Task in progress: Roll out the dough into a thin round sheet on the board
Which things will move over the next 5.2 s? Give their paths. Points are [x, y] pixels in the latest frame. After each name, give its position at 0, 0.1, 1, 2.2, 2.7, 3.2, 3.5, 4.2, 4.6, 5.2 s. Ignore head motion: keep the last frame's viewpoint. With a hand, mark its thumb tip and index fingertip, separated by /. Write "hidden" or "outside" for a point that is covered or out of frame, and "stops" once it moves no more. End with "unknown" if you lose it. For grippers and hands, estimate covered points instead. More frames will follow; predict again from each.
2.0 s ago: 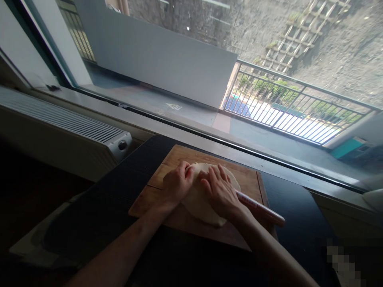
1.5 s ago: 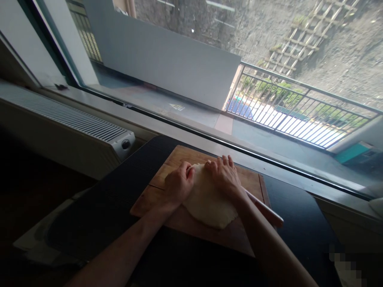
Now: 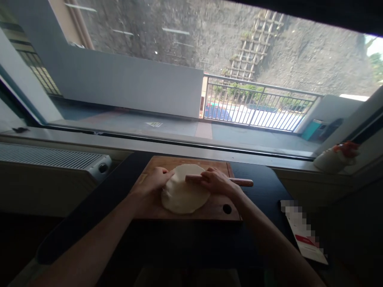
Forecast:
round sheet of pale dough: [186, 189] [184, 190] [185, 190] [185, 190] [180, 189] [179, 190] [178, 190] [174, 192] [177, 195] [197, 179]
wooden rolling pin: [219, 181] [216, 181] [215, 171] [216, 172] [213, 174] [214, 178] [216, 184] [211, 184] [210, 174] [244, 178]
left hand: [175, 174]/[171, 182] [177, 172]/[171, 178] [169, 170]/[169, 174] [184, 161]/[178, 164] [174, 168]/[171, 172] unknown
right hand: [201, 180]/[202, 179] [193, 175]/[197, 179] [189, 158]/[191, 155] [194, 157]/[197, 157] [190, 163]/[192, 161] [191, 171]/[197, 165] [191, 187]/[196, 174] [191, 192]/[193, 176] [186, 170]/[187, 165] [232, 163]/[228, 165]

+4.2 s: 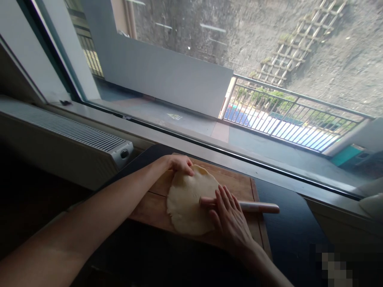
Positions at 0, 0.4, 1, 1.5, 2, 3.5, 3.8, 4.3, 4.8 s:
round sheet of pale dough: [193, 199] [196, 205] [229, 200] [210, 203] [204, 206] [213, 204] [197, 204] stops
wooden rolling pin: [239, 205] [237, 191] [284, 210] [262, 195] [242, 201] [262, 195] [257, 213] [252, 209] [251, 208]
left hand: [196, 177]/[194, 175] [190, 181]/[188, 180] [249, 182]/[241, 180] [196, 180]/[191, 187] [192, 176]/[190, 179] [216, 177]/[209, 177] [192, 177]/[187, 182] stops
right hand: [213, 207]/[216, 187] [211, 179]/[211, 172] [272, 186]/[261, 186] [242, 175]/[239, 181] [208, 182]/[209, 172] [251, 175]/[247, 181] [224, 180]/[221, 179] [216, 186]/[217, 177] [217, 186]/[217, 177]

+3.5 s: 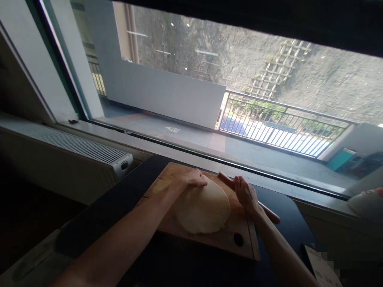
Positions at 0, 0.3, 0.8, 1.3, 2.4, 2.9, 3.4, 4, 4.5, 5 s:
round sheet of pale dough: [203, 206] [190, 208] [189, 205] [188, 206] [189, 207] [191, 206] [217, 184] [193, 203] stops
wooden rolling pin: [248, 197] [243, 213] [237, 208] [237, 208] [236, 206] [235, 196] [258, 193] [220, 195] [223, 191] [222, 191]
left hand: [206, 181]/[200, 182] [185, 183]/[180, 188] [183, 182]/[180, 189] [184, 183]/[179, 190] [184, 183]/[180, 189] [189, 178]/[183, 183] [220, 171]/[219, 175] [180, 181]/[179, 189] [177, 184]/[176, 175] [175, 183]/[176, 175]
right hand: [237, 179]/[235, 185] [213, 184]/[211, 184] [206, 190]/[207, 182] [207, 190]/[208, 182] [206, 188]/[207, 182] [217, 175]/[218, 179] [252, 178]/[247, 179] [207, 179]/[207, 186] [200, 170]/[203, 169] [199, 169]/[203, 167]

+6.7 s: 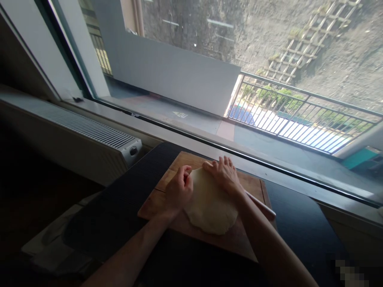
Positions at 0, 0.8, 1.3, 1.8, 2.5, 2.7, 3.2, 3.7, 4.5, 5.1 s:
round sheet of pale dough: [211, 201] [209, 202] [218, 204] [223, 197] [217, 195] stops
wooden rolling pin: [239, 190] [236, 191] [263, 190] [260, 199] [254, 216] [256, 204] [254, 205] [252, 201] [242, 208] [243, 202]
left hand: [190, 176]/[191, 168] [190, 176]/[191, 168] [228, 173]/[223, 169] [210, 179]/[206, 184] [197, 181]/[196, 169] stops
right hand: [211, 168]/[215, 161] [210, 167]/[215, 159] [263, 175]/[256, 176] unknown

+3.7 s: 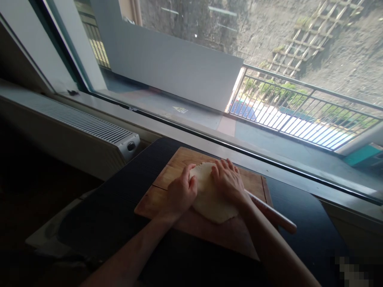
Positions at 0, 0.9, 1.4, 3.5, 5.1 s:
round sheet of pale dough: [214, 193] [214, 194] [214, 194] hidden [211, 207]
wooden rolling pin: [253, 199] [242, 206] [244, 200] [291, 217] [249, 202]
right hand: [214, 170]/[217, 162] [203, 175]/[207, 163] [208, 165]/[211, 158] [269, 185]/[268, 183] [210, 179]/[212, 167]

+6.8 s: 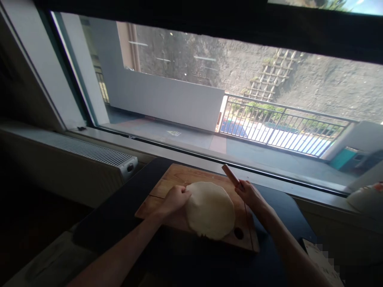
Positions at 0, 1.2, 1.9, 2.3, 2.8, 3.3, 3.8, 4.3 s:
wooden rolling pin: [244, 191] [231, 196] [226, 205] [224, 204] [225, 204] [223, 204] [223, 204] [237, 193]
left hand: [193, 190]/[190, 196] [185, 185]/[186, 180] [184, 184]/[185, 179] [183, 185]/[185, 179] [184, 184]/[184, 179] [183, 184]/[184, 179] [183, 185]/[184, 179] [206, 183]/[198, 180]
right hand: [236, 188]/[234, 185] [201, 176]/[205, 175] [197, 181]/[199, 175] [195, 183]/[196, 176] [195, 181]/[197, 175] [194, 180]/[196, 174] [199, 174]/[201, 168] [228, 187]/[228, 184]

